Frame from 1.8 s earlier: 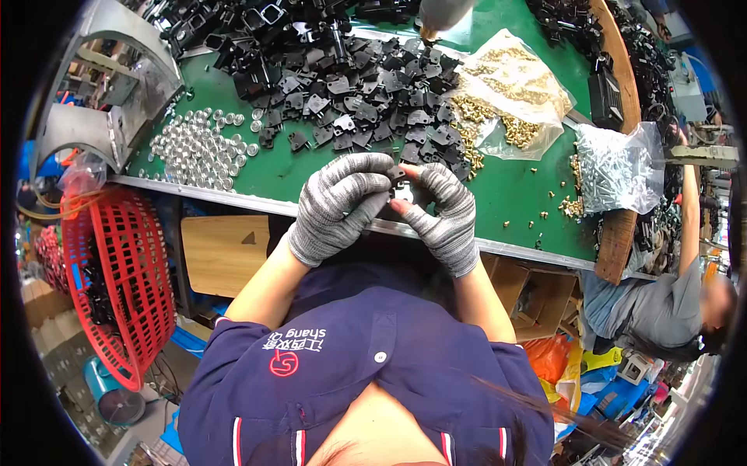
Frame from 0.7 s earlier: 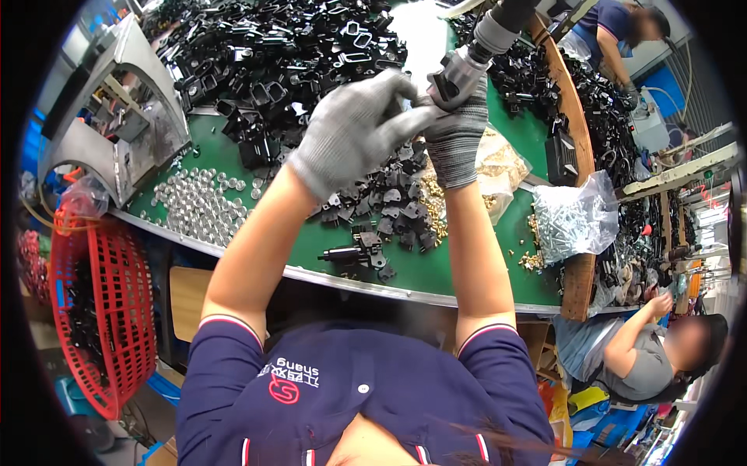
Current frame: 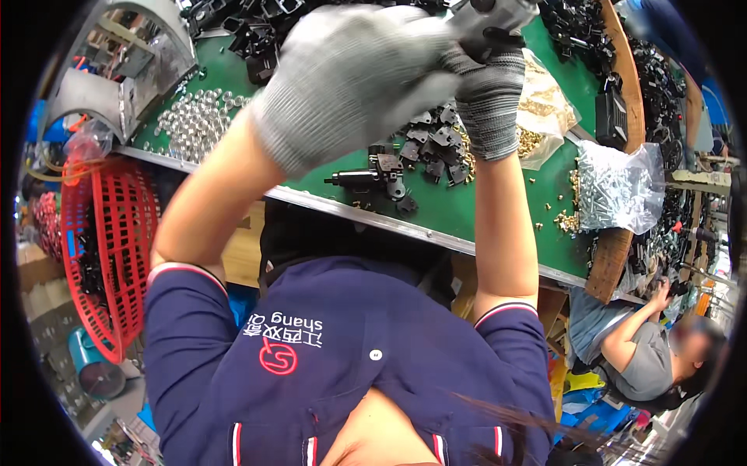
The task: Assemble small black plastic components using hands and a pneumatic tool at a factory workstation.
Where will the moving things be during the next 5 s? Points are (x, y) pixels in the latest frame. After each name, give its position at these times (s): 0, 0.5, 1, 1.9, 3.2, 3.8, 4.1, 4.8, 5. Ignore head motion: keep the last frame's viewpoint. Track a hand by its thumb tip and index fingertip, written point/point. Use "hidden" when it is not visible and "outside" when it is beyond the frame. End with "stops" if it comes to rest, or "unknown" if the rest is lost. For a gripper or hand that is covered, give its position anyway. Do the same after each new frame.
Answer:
silver pneumatic rivet gun: (490, 17) (460, 10) (460, 10) (460, 10) (460, 10) (460, 10) outside (472, 85) (468, 93)
black latch assembly: (371, 177) (395, 179) (394, 182) hidden hidden (396, 173) (387, 175) stops
left hand: (441, 80)/(437, 50) (386, 183)/(391, 168) (378, 192)/(385, 178) (348, 146)/(350, 134) (339, 144)/(339, 131) (388, 175)/(384, 170) (393, 181)/(389, 174) stops
right hand: (432, 48)/(452, 25) (412, 185)/(412, 170) (408, 172)/(412, 161) (370, 138)/(371, 138) (352, 147)/(358, 147) (518, 99)/(531, 81) outside (418, 102)/(443, 49) (411, 109)/(437, 54)

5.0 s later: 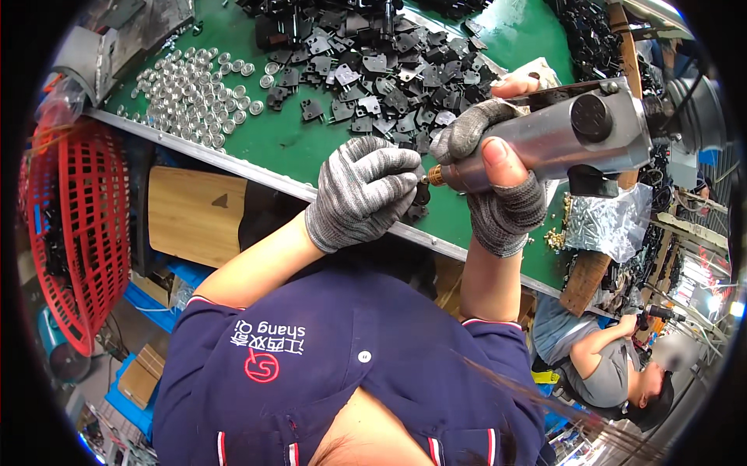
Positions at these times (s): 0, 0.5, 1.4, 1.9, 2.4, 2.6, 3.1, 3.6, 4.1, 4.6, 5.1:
silver pneumatic rivet gun: (549, 140) (550, 134) (546, 154) (537, 142) (614, 158) (592, 135) (567, 148) (602, 148) (598, 97) (552, 40) (552, 40)
black latch assembly: (418, 189) (418, 190) (416, 196) (413, 197) (413, 194) (405, 174) (413, 170) (403, 159) (412, 167) (390, 164) (580, 63)
left hand: (410, 188)/(413, 182) (410, 187)/(413, 183) (408, 193)/(415, 187) (405, 194)/(407, 188) (405, 192)/(407, 183) (406, 176)/(402, 166) (406, 163)/(413, 143) (402, 157)/(405, 138) (408, 180)/(422, 158) (370, 146)/(377, 121) (388, 19)/(365, 9)
right hand: (480, 134)/(506, 74) (495, 132)/(511, 74) (473, 172)/(471, 91) (444, 150)/(486, 92) (565, 159)/(595, 92) (528, 150)/(555, 104) (584, 141)/(556, 132) (594, 162)/(550, 143) (549, 113)/(581, 75) (400, 193)/(403, 148) (561, 71)/(582, 58)

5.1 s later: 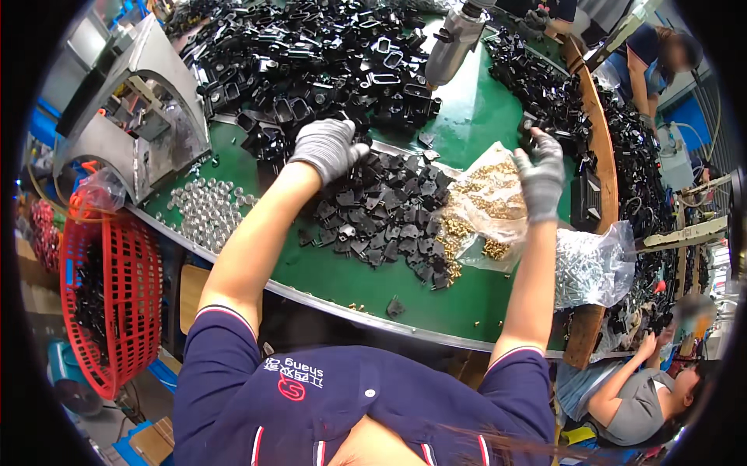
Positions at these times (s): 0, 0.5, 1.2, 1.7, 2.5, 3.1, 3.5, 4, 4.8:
black latch assembly: (348, 126) (345, 287) (364, 276) (391, 282) (391, 277) stops
small flat black plate: (396, 308) (397, 306) (399, 303) (399, 297) (392, 272) stops
clear bag of brass rivets: (488, 207) (488, 207) (488, 207) (488, 207) (506, 213) (495, 203) stops
left hand: (360, 147)/(342, 139) (361, 274)/(372, 250) (343, 281)/(350, 262) (373, 316)/(383, 305) (381, 283)/(385, 272) (376, 280)/(381, 273) (376, 278)/(378, 270) (372, 272)/(375, 265) (380, 279)/(383, 272)
right hand: (513, 149)/(530, 127) (357, 301)/(352, 252) (393, 311)/(406, 290) (411, 300)/(409, 269) (456, 232)/(462, 217) (468, 264)/(468, 249) (440, 240)/(436, 213) (455, 290)/(453, 266) (445, 269)/(447, 262)

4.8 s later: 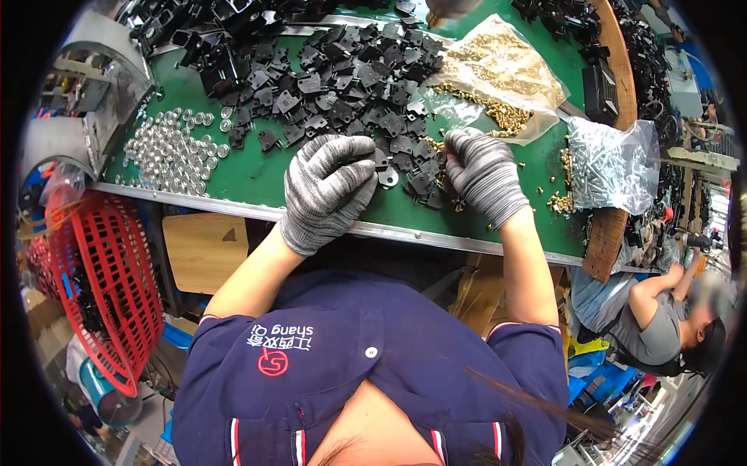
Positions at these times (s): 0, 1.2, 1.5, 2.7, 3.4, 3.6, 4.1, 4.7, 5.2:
silver pneumatic rivet gun: (449, 6) (449, 6) (449, 6) (458, 56) (429, 74) (356, 115) hidden hidden hidden
black latch assembly: (381, 169) (386, 170) (389, 170) (391, 173) (397, 171) (396, 163) (506, 45) (514, 10) hidden
left hand: (368, 175)/(369, 165) (375, 180)/(376, 167) (378, 178)/(379, 167) (381, 177)/(382, 171) (385, 181)/(386, 174) (388, 179)/(382, 169) (335, 24)/outside (318, 18)/(321, 3) outside
right hand: (446, 158)/(448, 149) (394, 157)/(391, 157) (394, 160)/(392, 153) (400, 99)/(431, 39) (425, 122)/(441, 65) (431, 130)/(427, 46) (495, 50)/(510, 27) (526, 15)/(525, 3) (424, 109)/(420, 72)

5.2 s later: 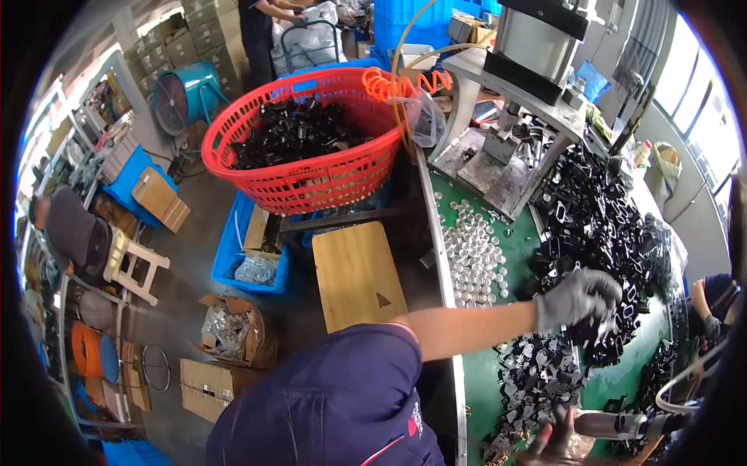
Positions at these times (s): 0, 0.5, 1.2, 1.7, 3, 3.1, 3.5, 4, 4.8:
black latch assembly: hidden (524, 401) (490, 414) (487, 406) hidden hidden hidden (499, 412) (495, 413)
small flat black plate: hidden hidden hidden (535, 402) hidden hidden hidden (503, 405) (501, 408)
left hand: (604, 310)/(614, 301) (511, 390)/(535, 373) (476, 410)/(504, 396) (473, 405)/(496, 395) (518, 429)/(532, 416) (519, 424)/(534, 410) (494, 419)/(511, 411) (484, 412)/(501, 406) (489, 407)/(504, 407)
right hand: (552, 422)/(568, 409) (529, 419)/(547, 397) (475, 423)/(507, 403) (530, 407)/(543, 400) (533, 420)/(541, 404) (532, 423)/(542, 407) (507, 424)/(519, 417) (484, 424)/(510, 417) (480, 418)/(504, 409)

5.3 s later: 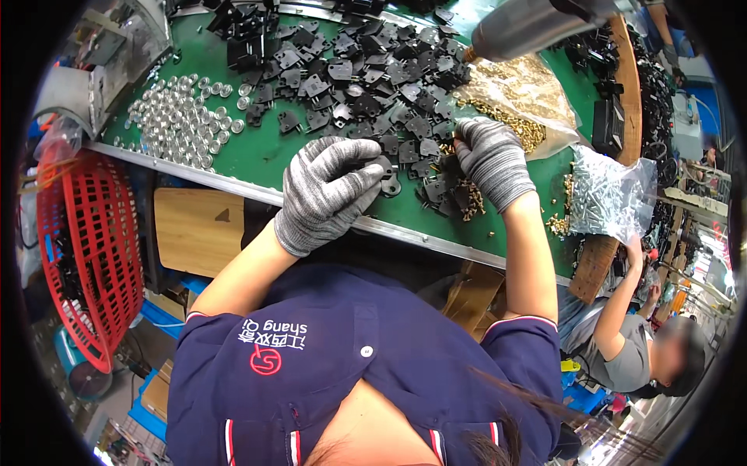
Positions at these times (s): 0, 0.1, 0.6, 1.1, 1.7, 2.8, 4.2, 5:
silver pneumatic rivet gun: (531, 23) (531, 23) (531, 23) (531, 23) (531, 23) (540, 133) (509, 1) (509, 1)
black latch assembly: (384, 177) (384, 178) (390, 178) (391, 178) (392, 181) (391, 181) (404, 135) hidden
black latch assembly: hidden hidden hidden hidden hidden hidden (283, 3) (381, 207)
left hand: (374, 184)/(379, 172) (374, 187)/(379, 169) (381, 183)/(384, 168) (380, 185)/(382, 172) (381, 183)/(385, 169) (382, 180)/(385, 169) (298, 41)/(284, 20) (396, 204)/(419, 120)
right hand: (460, 138)/(459, 126) (462, 139)/(460, 125) (436, 142)/(431, 136) (395, 171)/(395, 162) (407, 180)/(406, 170) (433, 128)/(458, 83) (422, 157)/(406, 119) (389, 225)/(367, 163)

